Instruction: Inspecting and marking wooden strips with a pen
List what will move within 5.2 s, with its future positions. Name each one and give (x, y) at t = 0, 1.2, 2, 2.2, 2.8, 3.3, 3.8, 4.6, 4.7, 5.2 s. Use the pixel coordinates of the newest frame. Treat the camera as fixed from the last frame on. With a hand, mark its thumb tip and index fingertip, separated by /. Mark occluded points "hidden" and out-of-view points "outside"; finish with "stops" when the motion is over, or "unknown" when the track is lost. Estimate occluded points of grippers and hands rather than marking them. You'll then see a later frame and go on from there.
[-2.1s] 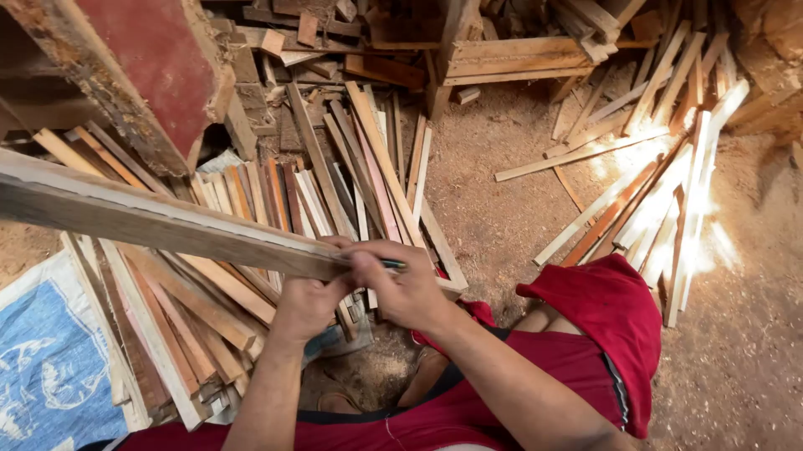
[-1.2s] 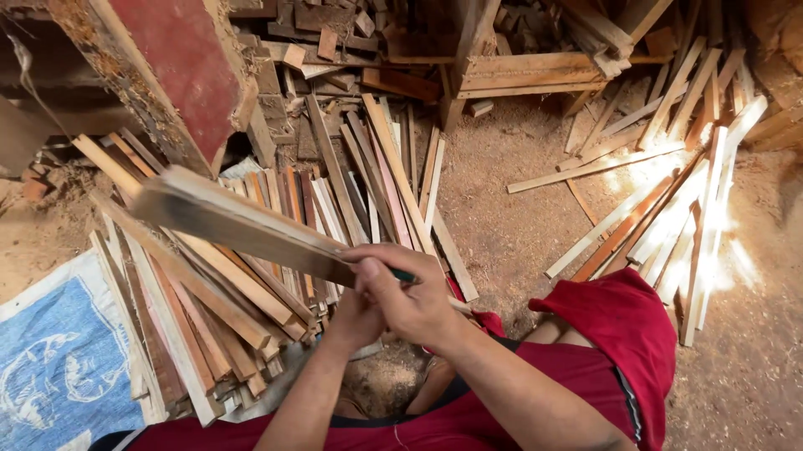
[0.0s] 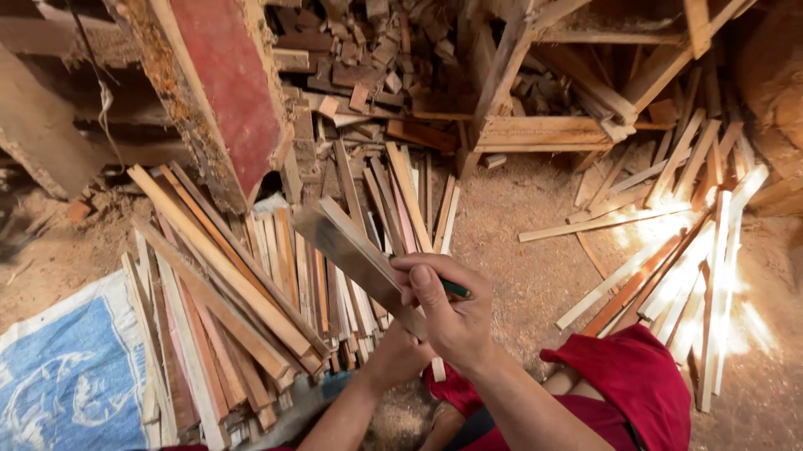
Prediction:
dark grey-brown wooden strip: (364, 269) (322, 259) (283, 263) (281, 277) (273, 282) (205, 315) (229, 298) (421, 218) (423, 215) (438, 178)
whitish wooden strip: (373, 253) (328, 243) (285, 248) (282, 261) (299, 224) (176, 245) (224, 281) stops
yellow-tan wooden strip: (412, 210) (412, 210) (412, 210) (412, 210) (412, 210) (412, 210) (412, 210) (412, 210) (412, 210) (398, 172)
dark green pen: (448, 286) (444, 310) (461, 307) (495, 301) hidden hidden (332, 335) (448, 288) (449, 288) (467, 313)
left hand: (442, 361)/(446, 355) (421, 335)/(423, 309) (395, 303)/(385, 281) (339, 283)/(331, 262) (308, 300)/(297, 265) (198, 291)/(191, 291) (231, 277)/(226, 270) (433, 287)/(428, 276) (430, 291)/(426, 280) (420, 241)/(394, 227)
right hand: (414, 264)/(395, 261) (421, 306)/(408, 307) (441, 300)/(433, 304) (483, 302)/(479, 308) (406, 319)/(401, 313) (253, 321)/(253, 297) (301, 347)/(301, 320) (433, 294)/(446, 273) (435, 292)/(446, 272) (435, 312)/(453, 287)

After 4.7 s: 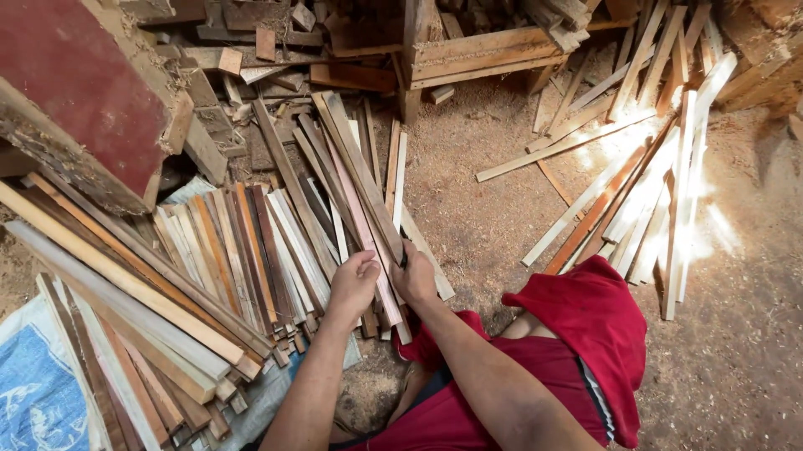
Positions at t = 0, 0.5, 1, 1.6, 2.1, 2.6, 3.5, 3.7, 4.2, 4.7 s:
dark grey-brown wooden strip: (364, 182) (357, 144) (242, 210) (210, 243) (152, 246) (152, 223) (145, 260) (131, 260) (132, 291) (126, 262)
yellow-tan wooden strip: (346, 163) (317, 140) (186, 227) (227, 222) (169, 217) (169, 195) (159, 234) (147, 231) (147, 260) (142, 228)
dark green pen: (404, 257) (413, 291) (386, 279) (382, 280) (385, 276) (388, 271) (396, 289) (395, 285) (404, 307) (343, 305)
left hand: (376, 269)/(373, 256) (345, 222)/(322, 206) (321, 295)/(312, 265) (336, 299)/(332, 266) (292, 292)/(283, 261) (342, 303)/(332, 271) (295, 292)/(277, 264) (311, 300)/(294, 272) (295, 311)/(274, 281) (344, 322)/(324, 290)
right hand: (390, 264)/(400, 240) (377, 295)/(395, 264) (368, 315)/(369, 277) (372, 315)/(365, 289) (404, 273)/(394, 259) (413, 256)/(381, 252) (378, 292)/(377, 268) (390, 278)/(373, 271) (389, 312)/(382, 312) (305, 304)/(290, 304)

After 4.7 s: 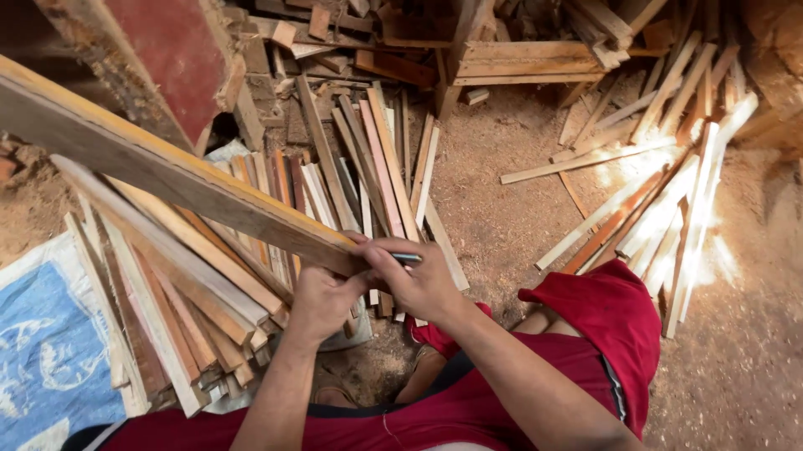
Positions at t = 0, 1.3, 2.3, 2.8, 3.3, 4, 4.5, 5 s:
dark grey-brown wooden strip: (194, 194) (213, 199) (230, 202) (267, 224) (272, 228) (307, 226) (306, 236) (280, 233)
yellow-tan wooden strip: (201, 169) (222, 175) (238, 180) (275, 203) (279, 208) (319, 208) (317, 218) (289, 212)
dark green pen: (399, 257) (407, 259) (417, 275) (426, 275) (427, 265) (399, 246) (422, 243) (417, 260)
left hand: (387, 280)/(371, 248) (365, 275)/(355, 248) (366, 264)/(359, 236) (306, 227)/(293, 209) (341, 250)/(335, 225) (398, 286)/(381, 231) (386, 270)/(379, 267) (375, 275)/(371, 248)
right hand: (365, 252)/(350, 250) (384, 258)/(367, 250) (389, 273)/(383, 268) (397, 273)/(397, 271) (406, 263)/(401, 251) (366, 232)/(353, 255) (390, 213)/(360, 230) (389, 246)/(386, 280)

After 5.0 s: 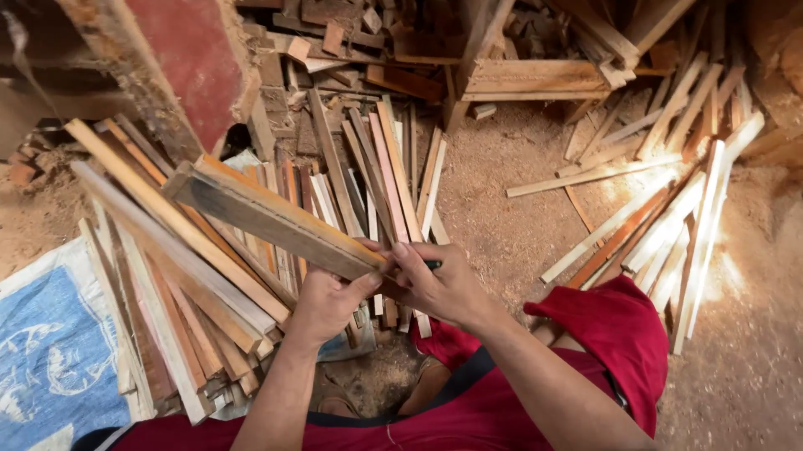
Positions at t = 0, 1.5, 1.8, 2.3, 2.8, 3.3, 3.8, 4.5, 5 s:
dark grey-brown wooden strip: (291, 236) (270, 263) (212, 216) (274, 218) (268, 232) (265, 229) (264, 226) (288, 243) (327, 214)
yellow-tan wooden strip: (301, 215) (258, 204) (268, 212) (223, 211) (265, 219) (266, 215) (265, 218) (290, 228) (336, 200)
dark green pen: (424, 264) (415, 286) (403, 299) (403, 284) (418, 288) (420, 286) (421, 288) (418, 265) (398, 255)
left hand: (383, 279)/(379, 252) (274, 257)/(271, 248) (276, 253)/(287, 248) (318, 254)/(325, 230) (329, 261)/(315, 235) (339, 265)/(334, 239) (341, 268)/(335, 239) (373, 295)/(375, 272) (417, 322)/(414, 322)
right hand: (397, 250)/(393, 283) (388, 284)/(387, 293) (371, 322)/(377, 289) (397, 326)/(395, 280) (410, 321)/(406, 289) (410, 319)/(408, 289) (411, 319)/(407, 291) (427, 271)/(411, 248) (377, 252)/(363, 239)

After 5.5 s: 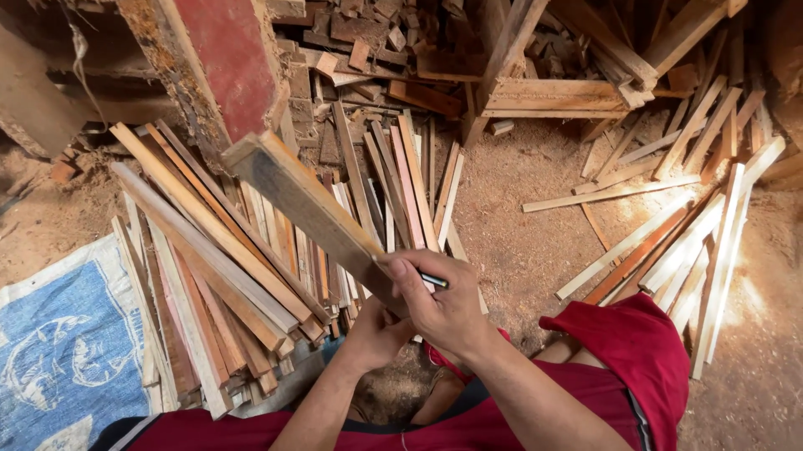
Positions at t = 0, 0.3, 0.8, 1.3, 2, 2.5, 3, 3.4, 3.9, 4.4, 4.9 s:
dark grey-brown wooden strip: (324, 225) (279, 221) (259, 227) (305, 161) (270, 264) (214, 283) (283, 213) (420, 186) (442, 176) (363, 165) (307, 222)
yellow-tan wooden strip: (336, 208) (289, 202) (264, 214) (261, 232) (283, 245) (172, 203) (219, 216) stops
pink wooden strip: (410, 207) (410, 207) (410, 207) (410, 207) (410, 207) (410, 207) (410, 207) (419, 238) (409, 192) (313, 197) (316, 207)
dark green pen: (423, 276) (431, 296) (461, 298) (448, 286) (398, 307) (285, 267) (380, 313) (461, 281) (466, 270) (461, 291) (447, 278)
left hand: (425, 325)/(417, 320) (410, 304)/(403, 285) (368, 274)/(356, 251) (336, 275)/(328, 243) (288, 262)/(290, 245) (203, 266)/(202, 255) (303, 225)/(307, 209) (436, 286)/(425, 290) (445, 299)/(439, 282) (406, 265)/(400, 264) (418, 280)/(416, 257)
right hand: (393, 270)/(381, 267) (404, 287)/(394, 299) (427, 301)/(430, 278) (419, 296)/(426, 267) (374, 307)/(366, 321) (264, 273)/(262, 254) (351, 357)/(362, 294) (441, 281)/(455, 264) (444, 269)/(457, 254) (438, 295)/(450, 265) (433, 310)/(432, 277)

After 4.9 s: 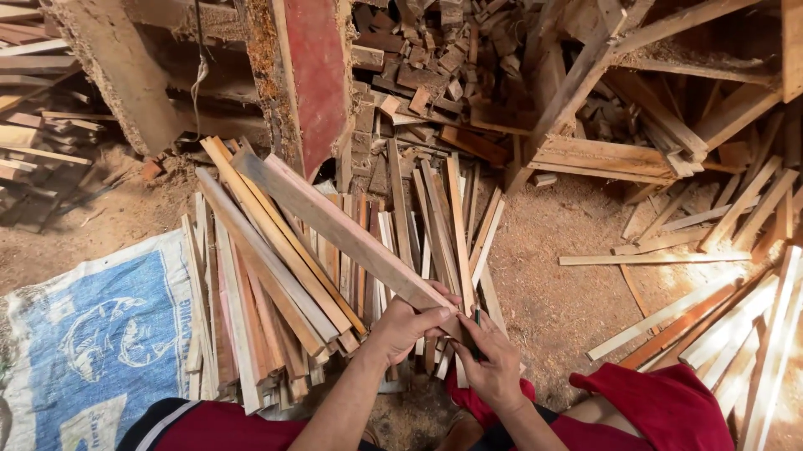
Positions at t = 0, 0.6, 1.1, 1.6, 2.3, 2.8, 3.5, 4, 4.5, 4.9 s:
dark grey-brown wooden strip: (351, 244) (335, 240) (306, 249) (329, 273) (323, 269) (312, 247) (383, 275) (380, 277) (347, 263) (322, 258)
pink wooden strip: (361, 232) (340, 227) (302, 232) (321, 256) (316, 254) (311, 229) (393, 259) (387, 261) (347, 245) (324, 245)
dark green pen: (476, 318) (475, 315) (487, 319) (523, 326) (511, 329) (482, 333) (456, 275) (464, 286) (472, 309) (486, 334)
left hand: (447, 315)/(448, 292) (433, 312)/(434, 282) (420, 304)/(416, 276) (379, 287)/(370, 262) (400, 300)/(392, 276) (416, 305)/(413, 274) (453, 341)/(447, 339) (450, 343)/(444, 334) (440, 322)/(437, 293) (379, 279)/(368, 245)
right hand: (457, 348)/(461, 315) (448, 349)/(462, 313) (470, 313)/(459, 310) (513, 323)/(504, 326) (502, 326)/(494, 329) (456, 339)/(455, 322) (431, 270)/(408, 265) (437, 279)/(416, 275) (447, 302)/(433, 298) (469, 338)/(461, 326)

